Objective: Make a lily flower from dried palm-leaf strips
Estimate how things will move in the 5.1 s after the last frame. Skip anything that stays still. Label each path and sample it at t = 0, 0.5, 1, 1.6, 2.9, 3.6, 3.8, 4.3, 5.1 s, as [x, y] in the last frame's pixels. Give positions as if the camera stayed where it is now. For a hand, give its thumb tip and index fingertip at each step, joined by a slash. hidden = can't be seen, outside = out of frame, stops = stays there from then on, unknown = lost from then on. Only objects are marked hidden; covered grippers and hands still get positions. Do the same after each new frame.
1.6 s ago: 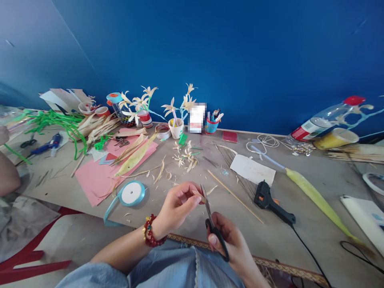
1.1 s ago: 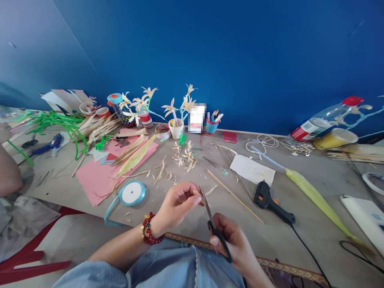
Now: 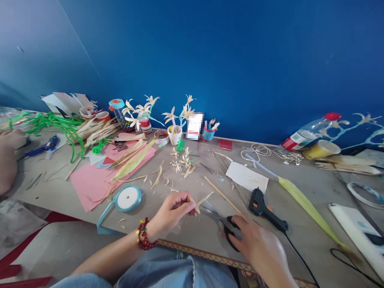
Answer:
black-handled scissors: [223, 221] [216, 217] [216, 217] [215, 216] [207, 226] [205, 225] [204, 226] [205, 226] [206, 229]
trimmed palm-leaf petal: [197, 209] [199, 218] [205, 235] [196, 219] [197, 205] stops
left hand: [197, 202]/[196, 212] [196, 217]/[204, 220] [196, 225]/[203, 224] [197, 223]/[193, 223] [198, 206]/[194, 209] stops
right hand: [232, 230]/[232, 226] [220, 224]/[224, 225] [210, 225]/[212, 234] [216, 223]/[222, 225] [217, 252]/[209, 240] [211, 251]/[206, 246] [211, 252]/[207, 246] [211, 254]/[208, 248] [209, 253]/[209, 249]

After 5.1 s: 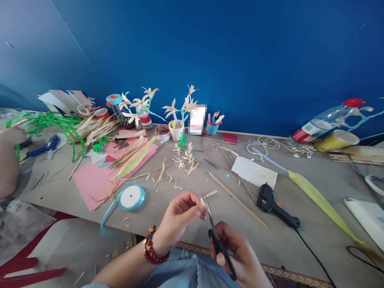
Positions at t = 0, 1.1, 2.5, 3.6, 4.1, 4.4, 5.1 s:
black-handled scissors: [214, 230] [224, 218] [225, 214] stops
trimmed palm-leaf petal: [203, 204] [205, 209] [204, 205] [216, 213] [218, 214] [217, 214] [213, 217]
long wooden stick: [238, 200] [238, 200] [234, 194] [213, 208] [214, 209] [209, 211] [235, 234]
left hand: [205, 206]/[201, 208] [206, 209]/[202, 212] [204, 207]/[203, 214] [209, 215]/[206, 219] [207, 216]/[206, 223] [205, 219]/[207, 224] [203, 216]/[202, 221]
right hand: [218, 256]/[217, 249] [229, 224]/[235, 223] [218, 209]/[217, 210] [218, 213]/[219, 233] [217, 216]/[216, 234] [211, 218]/[211, 235] [237, 243]/[243, 274]

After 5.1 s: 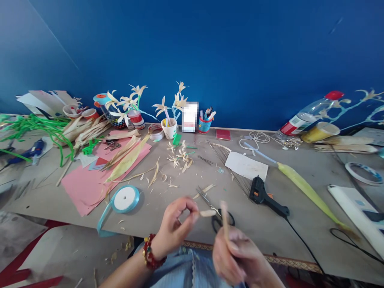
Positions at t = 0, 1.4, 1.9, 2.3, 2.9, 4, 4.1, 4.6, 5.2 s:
trimmed palm-leaf petal: [207, 213] [208, 212] [202, 209] [204, 221] [206, 206] [203, 214] [206, 214] [209, 217] [200, 216]
long wooden stick: [226, 228] [202, 210] [244, 226] [216, 203] [221, 203] [264, 212] [245, 194] [241, 198] [241, 198]
right hand: [230, 237]/[236, 266] [207, 219]/[211, 239] [239, 223]/[242, 255] [207, 218]/[211, 223] [209, 207]/[210, 216] [256, 216]/[252, 240] [246, 202]/[241, 209] [223, 212]/[218, 209] [206, 218]/[208, 224]

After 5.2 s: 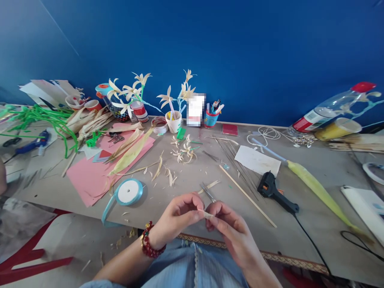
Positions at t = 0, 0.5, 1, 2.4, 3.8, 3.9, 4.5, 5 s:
black-handled scissors: [213, 201] [213, 201] [213, 201] [222, 207] [215, 220] [216, 220] [223, 220] [238, 203]
trimmed palm-leaf petal: [205, 214] [202, 208] [205, 211] [192, 197] [196, 196] [196, 196] [199, 199] [204, 205]
left hand: [204, 212]/[201, 215] [201, 210]/[200, 212] [204, 212]/[201, 217] [193, 200]/[191, 202] [198, 202]/[196, 202] [199, 202]/[196, 202] [200, 203]/[197, 205] [200, 210]/[201, 215]
right hand: [212, 216]/[213, 222] [210, 216]/[210, 224] [208, 215]/[211, 225] [229, 217]/[233, 218] [213, 232]/[219, 228] [212, 233]/[219, 229] [217, 227]/[226, 231] [217, 213]/[218, 203]

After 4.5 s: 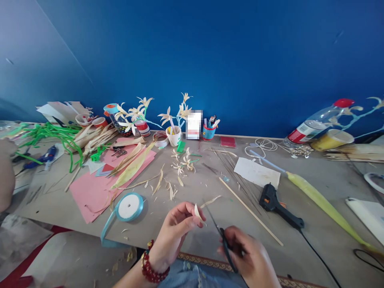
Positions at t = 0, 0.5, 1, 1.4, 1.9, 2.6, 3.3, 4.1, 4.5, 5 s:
black-handled scissors: [221, 234] [232, 214] [225, 213] [225, 214] [214, 233] [217, 237] [227, 226] [228, 217] [214, 211] [214, 211]
trimmed palm-leaf petal: [198, 213] [203, 220] [204, 227] [201, 220] [194, 215] [197, 217] [198, 218] [195, 217] [198, 223] [194, 229]
left hand: [199, 217]/[197, 219] [200, 225]/[201, 230] [196, 222]/[197, 218] [203, 222]/[201, 224] [198, 219]/[196, 222] [200, 225]/[197, 223] [200, 220]/[197, 223] [195, 220]/[194, 209] [195, 230]/[198, 212] [184, 230]/[190, 214]
right hand: [218, 244]/[228, 249] [217, 228]/[217, 217] [211, 226]/[215, 219] [206, 223]/[211, 215] [211, 252]/[221, 244] [218, 256]/[227, 248] [221, 236]/[235, 241] [232, 226]/[244, 230] [211, 225]/[214, 227] [200, 226]/[205, 227]

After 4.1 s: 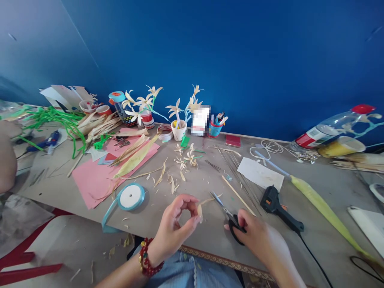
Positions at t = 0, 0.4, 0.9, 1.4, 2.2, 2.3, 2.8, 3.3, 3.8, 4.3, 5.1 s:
black-handled scissors: [229, 215] [220, 208] stops
trimmed palm-leaf petal: [200, 213] [202, 218] [198, 222] [203, 165] [196, 152] [194, 154] [196, 163] stops
small curled palm-leaf petal: [183, 176] [183, 176] [183, 176] [183, 176] [183, 176] [183, 176] [183, 176] [188, 172] [202, 161] stops
narrow palm-leaf petal: [173, 186] [173, 186] [173, 186] [173, 186] [173, 186] [173, 186] [173, 186] [173, 186] [173, 186] [172, 185] [204, 165]
left hand: [198, 216]/[197, 204] [197, 224]/[201, 208] [186, 224]/[193, 209] [178, 216]/[181, 217] [173, 212]/[177, 216] stops
right hand: [231, 223]/[243, 228] [213, 222]/[215, 224] [202, 221]/[206, 222] [207, 165]/[205, 170] [198, 155]/[195, 155] [197, 155]/[193, 155] [200, 169]/[198, 169] [193, 174]/[190, 176] [204, 163]/[200, 163] [173, 191]/[173, 194] [207, 170]/[203, 170]

